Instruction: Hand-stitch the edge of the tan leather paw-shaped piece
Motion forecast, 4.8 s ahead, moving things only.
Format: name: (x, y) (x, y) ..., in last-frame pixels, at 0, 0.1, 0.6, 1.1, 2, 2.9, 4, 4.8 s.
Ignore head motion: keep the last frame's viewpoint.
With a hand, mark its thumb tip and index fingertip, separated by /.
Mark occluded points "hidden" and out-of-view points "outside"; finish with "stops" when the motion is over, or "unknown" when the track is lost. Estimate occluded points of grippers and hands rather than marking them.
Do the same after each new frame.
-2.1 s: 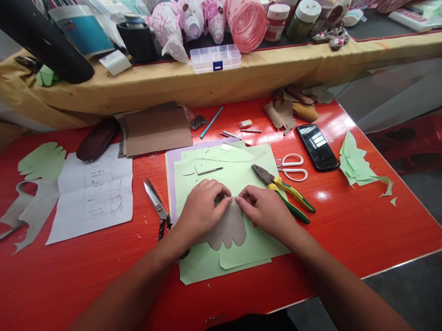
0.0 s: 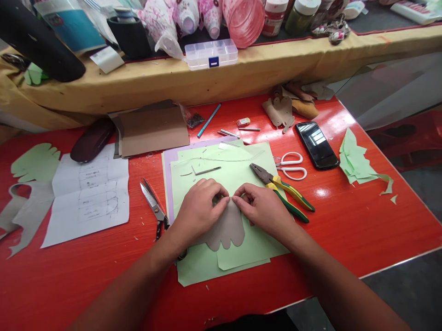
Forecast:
small silver metal tube: (229, 133) (229, 133) (229, 133) (229, 133) (229, 133) hidden (207, 181) (189, 191)
left hand: (226, 196)/(227, 200) (225, 196)/(226, 200) (227, 197)/(226, 200) (228, 197)/(226, 200) (226, 197)/(226, 200) (258, 130)/(259, 130) (207, 177)/(205, 169) (190, 176)/(189, 173)

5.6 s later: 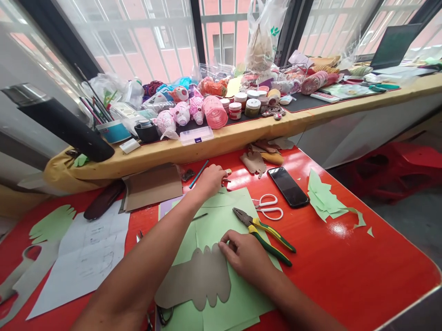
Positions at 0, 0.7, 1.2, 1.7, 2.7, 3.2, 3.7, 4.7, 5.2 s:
small silver metal tube: (225, 179) (215, 183) stops
thin dark metal awl tool: (200, 216) (200, 216) (200, 216) (200, 216) (178, 233) (177, 240) (177, 217) (143, 225) (176, 239)
left hand: (222, 178)/(228, 178) (141, 231)/(145, 228) (153, 273)/(157, 265) (159, 256)/(162, 255) (182, 236)/(180, 237) (184, 241)/(182, 244) (175, 214)/(175, 217) (147, 223)/(147, 225) (177, 238)/(186, 237)
right hand: (221, 243)/(222, 249) (223, 240)/(227, 246) (224, 237)/(229, 242) (224, 238)/(227, 246) (220, 250)/(221, 256) (217, 256)/(217, 261) (223, 256)/(221, 260) (216, 261)/(217, 263) (218, 259)/(219, 261)

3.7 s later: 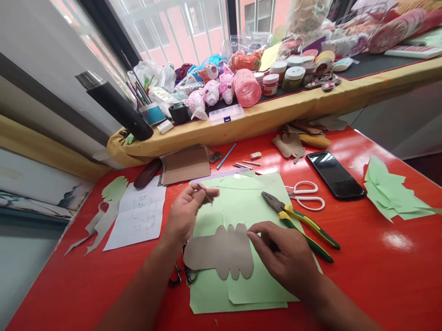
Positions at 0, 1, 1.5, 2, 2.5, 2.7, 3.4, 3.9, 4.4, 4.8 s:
thin dark metal awl tool: (205, 192) (177, 196) (205, 210) (210, 213) (231, 219) (231, 220) (234, 222) stops
left hand: (204, 188)/(204, 192) (179, 195)/(179, 197) (205, 210)/(215, 209) (210, 211)/(216, 210) (232, 223)/(233, 222) (234, 223)/(234, 225) (238, 225)/(238, 225) (239, 225)/(243, 225) stops
right hand: (251, 235)/(248, 238) (243, 238)/(244, 240) (246, 236)/(246, 239) (246, 236)/(246, 238) (247, 227)/(249, 225) (247, 227)/(249, 227) (247, 228)/(249, 230) (248, 228)/(252, 232) stops

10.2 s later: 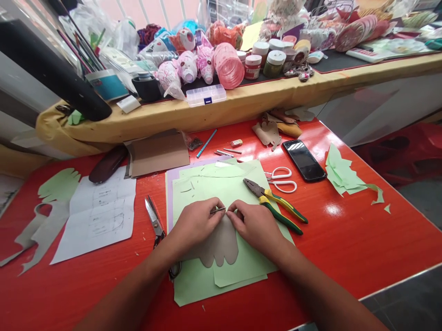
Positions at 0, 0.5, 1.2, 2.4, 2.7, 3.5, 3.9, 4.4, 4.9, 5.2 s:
left hand: (222, 210)/(223, 213) (222, 214)/(222, 214) (221, 211)/(220, 215) (223, 216)/(220, 216) (224, 220)/(221, 218) (222, 215)/(221, 215) (223, 214)/(221, 215) (224, 219)/(222, 218) (224, 220)/(222, 215) (220, 214)/(220, 217)

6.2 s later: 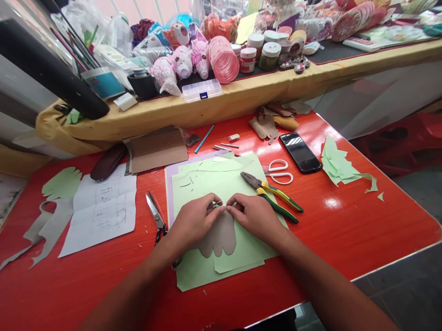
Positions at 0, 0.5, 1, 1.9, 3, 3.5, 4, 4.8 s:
thin dark metal awl tool: (215, 205) (216, 202) (217, 202) (217, 203) (206, 211) (210, 206) (212, 207) hidden
left hand: (222, 206)/(221, 206) (221, 205)/(220, 207) (221, 205)/(220, 207) (222, 206)/(220, 206) (217, 213)/(217, 206) (217, 205)/(225, 209) (220, 204)/(228, 208) (222, 204)/(229, 211)

